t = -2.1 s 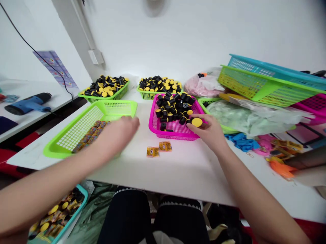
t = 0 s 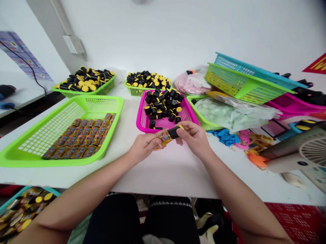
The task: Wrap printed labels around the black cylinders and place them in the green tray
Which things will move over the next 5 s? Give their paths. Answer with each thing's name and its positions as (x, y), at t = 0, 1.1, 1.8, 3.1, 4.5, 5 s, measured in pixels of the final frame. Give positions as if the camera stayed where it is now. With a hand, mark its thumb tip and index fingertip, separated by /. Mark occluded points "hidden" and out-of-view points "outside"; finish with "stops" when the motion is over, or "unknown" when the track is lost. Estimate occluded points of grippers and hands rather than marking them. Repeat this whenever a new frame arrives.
black cylinder with yellow cap: (176, 131) (165, 137) (155, 144) (102, 104) (104, 117) (104, 117)
black cylinder with yellow cap: hidden hidden hidden (151, 124) (181, 125) (180, 123)
printed orange label sleeve: (164, 136) (160, 138) (155, 148) hidden hidden hidden
printed orange label sleeve: hidden hidden hidden (141, 151) (139, 150) (161, 138)
left hand: (164, 138)/(164, 146) (167, 144)/(156, 117) (168, 154)/(168, 129) (110, 108)/(105, 106) (135, 160)/(147, 152) (168, 145)/(165, 140)
right hand: (176, 131)/(176, 128) (168, 143)/(169, 130) (159, 155)/(154, 141) (154, 128)/(149, 130) (180, 125)/(181, 118) (181, 124)/(185, 117)

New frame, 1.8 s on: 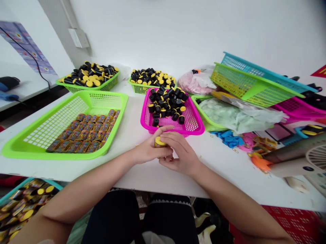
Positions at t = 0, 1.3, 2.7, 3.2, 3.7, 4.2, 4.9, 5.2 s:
black cylinder with yellow cap: (160, 142) (105, 99) (106, 113) stops
black cylinder with yellow cap: hidden (154, 123) (190, 125) (190, 122) (180, 131) (176, 133) (168, 134) (166, 136)
printed orange label sleeve: hidden (143, 149) (141, 148) (165, 136) (168, 142) (167, 142) (160, 139) (160, 140)
left hand: (173, 153)/(173, 128) (115, 104)/(109, 102) (138, 157)/(151, 150) (173, 144)/(170, 138) (166, 145)/(160, 119) (163, 143)/(153, 113) (169, 143)/(141, 110) (166, 143)/(160, 116)
right hand: (163, 153)/(160, 139) (158, 126)/(152, 128) (186, 124)/(186, 118) (188, 123)/(191, 116) (182, 126)/(181, 127) (179, 129)/(179, 129) (170, 141)/(173, 137) (169, 137)/(168, 130)

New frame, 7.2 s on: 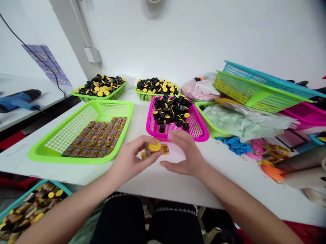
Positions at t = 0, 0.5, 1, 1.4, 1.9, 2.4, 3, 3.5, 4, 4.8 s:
black cylinder with yellow cap: (153, 148) (104, 104) (107, 113) (109, 119) stops
black cylinder with yellow cap: hidden (162, 130) (187, 122) (195, 127) (202, 128) (193, 134) (185, 137) (184, 139) (181, 139) (175, 146)
printed orange label sleeve: hidden (147, 156) (147, 156) (147, 153) (155, 160) (173, 145) (170, 143) (171, 144) (172, 144) (171, 148)
left hand: (157, 153)/(154, 144) (110, 109)/(108, 108) (121, 109)/(119, 105) (145, 164)/(155, 164) (151, 159)/(162, 148) (174, 146)/(173, 132) (164, 144)/(166, 126) (164, 144)/(168, 126) (169, 147)/(169, 129) (172, 152)/(173, 134)
right hand: (167, 151)/(168, 133) (165, 131)/(161, 132) (186, 123)/(190, 112) (193, 127)/(196, 120) (197, 127)/(200, 121) (194, 132)/(200, 137) (190, 133)/(198, 141) (191, 134)/(197, 142) (183, 138)/(193, 144) (179, 141)/(182, 148)

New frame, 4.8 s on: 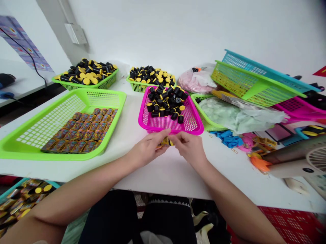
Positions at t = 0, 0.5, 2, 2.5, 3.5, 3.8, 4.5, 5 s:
black cylinder with yellow cap: (168, 141) (165, 136) (89, 98) (88, 110) stops
black cylinder with yellow cap: hidden hidden (184, 116) (183, 120) (180, 125) (176, 129) (173, 130) (171, 140)
printed orange label sleeve: hidden hidden (140, 149) (141, 152) (167, 139) (165, 135) (162, 137) (165, 142)
left hand: (166, 147)/(167, 127) (170, 145)/(155, 118) (99, 95)/(98, 93) (139, 165)/(150, 161) (168, 140)/(166, 124) (162, 137)/(155, 113) (168, 141)/(152, 110) (167, 146)/(161, 116)
right hand: (173, 135)/(176, 142) (168, 145)/(165, 135) (180, 117)/(184, 113) (180, 122)/(182, 117) (182, 124)/(185, 122) (182, 124)/(186, 129) (172, 133)/(180, 134) (178, 139)/(180, 140)

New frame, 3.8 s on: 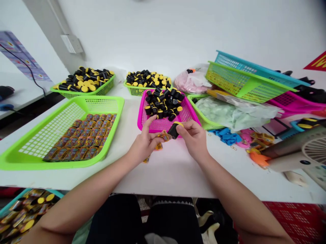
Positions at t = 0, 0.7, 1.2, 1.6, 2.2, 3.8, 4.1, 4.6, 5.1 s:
black cylinder with yellow cap: (174, 131) (171, 131) (170, 142) (161, 136) (158, 138) hidden hidden hidden hidden
black cylinder with yellow cap: hidden hidden hidden hidden hidden (172, 121) (179, 118) (179, 121) (180, 122)
printed orange label sleeve: (164, 137) (162, 139) (165, 144) (161, 139) (159, 139) hidden hidden hidden hidden
printed orange label sleeve: hidden hidden hidden hidden hidden (143, 156) (143, 156) (142, 156) (151, 145)
left hand: (162, 138)/(153, 116) (167, 143)/(150, 114) (167, 147)/(159, 119) (166, 140)/(148, 114) (169, 142)/(148, 115) unknown
right hand: (179, 126)/(184, 130) (171, 135)/(179, 135) (177, 140)/(179, 140) (161, 148)/(161, 128) (161, 146)/(162, 134) (171, 123)/(169, 119) (178, 118)/(179, 113) (178, 124)/(179, 118) (177, 125)/(180, 120)

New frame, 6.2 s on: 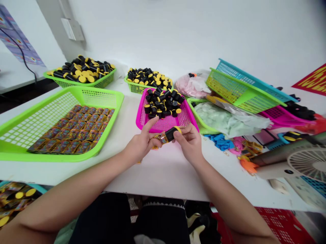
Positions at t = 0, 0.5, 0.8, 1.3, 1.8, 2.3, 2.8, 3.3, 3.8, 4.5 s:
black cylinder with yellow cap: (172, 134) (165, 135) (162, 136) (158, 136) (160, 139) (156, 144) (155, 146) (154, 152) (158, 145) (132, 131)
printed orange label sleeve: (160, 139) (156, 140) (156, 140) (154, 139) (157, 141) (154, 147) (154, 148) (155, 148) (156, 149) (130, 134)
left hand: (156, 140)/(155, 118) (164, 145)/(152, 114) (162, 144)/(157, 117) (166, 143)/(151, 114) (168, 145)/(150, 116) (168, 155)/(162, 130) (167, 157)/(162, 127) (168, 167)/(168, 132) (166, 155)/(161, 132) (134, 134)/(130, 127)
right hand: (176, 132)/(183, 135) (167, 140)/(179, 140) (165, 141)/(167, 132) (161, 148)/(163, 133) (162, 146)/(159, 135) (156, 155)/(155, 144) (156, 158)/(153, 153) (159, 167)/(154, 154) (159, 155)/(158, 145) (140, 146)/(142, 118)

